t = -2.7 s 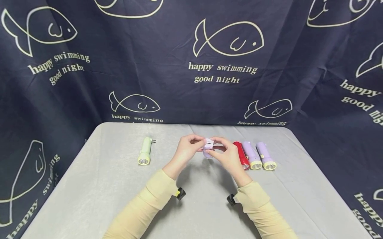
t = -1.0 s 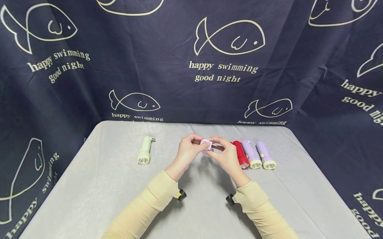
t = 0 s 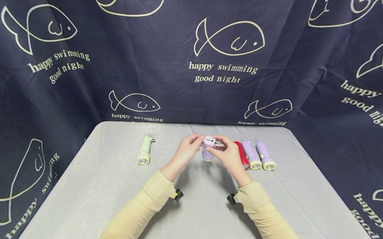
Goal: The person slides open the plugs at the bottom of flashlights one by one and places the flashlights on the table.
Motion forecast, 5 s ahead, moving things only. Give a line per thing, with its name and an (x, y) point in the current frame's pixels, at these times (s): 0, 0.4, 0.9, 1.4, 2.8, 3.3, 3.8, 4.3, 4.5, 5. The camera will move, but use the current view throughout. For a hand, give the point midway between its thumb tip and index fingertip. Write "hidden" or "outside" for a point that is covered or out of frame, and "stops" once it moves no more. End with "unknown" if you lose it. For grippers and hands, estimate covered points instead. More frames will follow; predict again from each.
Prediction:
purple flashlight with yellow rim: (208, 147) (209, 149) (208, 149) (207, 149) (196, 142) (192, 141) (189, 140) (184, 139) (181, 139) (172, 141)
left hand: (208, 138) (208, 139) (210, 143) (209, 143) (196, 135) (193, 134) (190, 133) (184, 133) (181, 134) (172, 136)
right hand: (213, 144) (215, 142) (217, 140) (215, 139) (204, 147) (200, 148) (197, 146) (191, 143) (187, 142) (179, 144)

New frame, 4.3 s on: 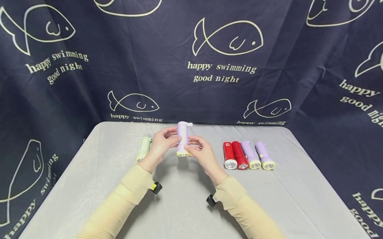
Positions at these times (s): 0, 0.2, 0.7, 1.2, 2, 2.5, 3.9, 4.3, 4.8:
purple flashlight with yellow rim: (183, 139) (180, 139) (170, 141) (167, 144) (165, 150) (164, 151) stops
left hand: (183, 133) (180, 134) (171, 136) (167, 139) (165, 144) (164, 145) (164, 142) (171, 139) (177, 135)
right hand: (189, 143) (186, 142) (177, 144) (173, 146) (170, 151) (169, 152) (172, 151) (176, 148) (183, 142)

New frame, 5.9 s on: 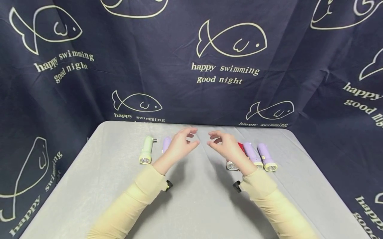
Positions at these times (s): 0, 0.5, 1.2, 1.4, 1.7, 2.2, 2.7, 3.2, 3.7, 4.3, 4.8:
red flashlight with white rim: (232, 164) (232, 164) (232, 164) (232, 164) (232, 164) (230, 155) stops
left hand: (201, 136) (208, 141) (218, 148) (219, 149) (223, 151) (227, 154) (231, 154) (231, 155) (233, 157) stops
right hand: (212, 139) (226, 143) (237, 149) (238, 150) (238, 152) stops

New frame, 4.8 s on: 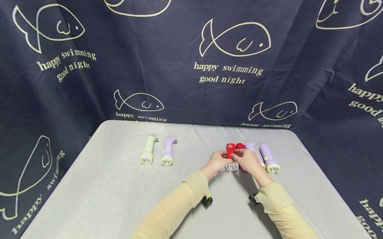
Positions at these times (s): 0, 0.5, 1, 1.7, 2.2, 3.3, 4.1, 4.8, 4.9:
red flashlight with white rim: (231, 156) (230, 154) (228, 150) (227, 149) (225, 149) (224, 148) stops
left hand: (235, 158) (234, 155) (232, 151) (230, 150) (228, 151) (226, 151) (227, 150) stops
right hand: (237, 153) (237, 151) (237, 147) (236, 146) (235, 147) (232, 148) stops

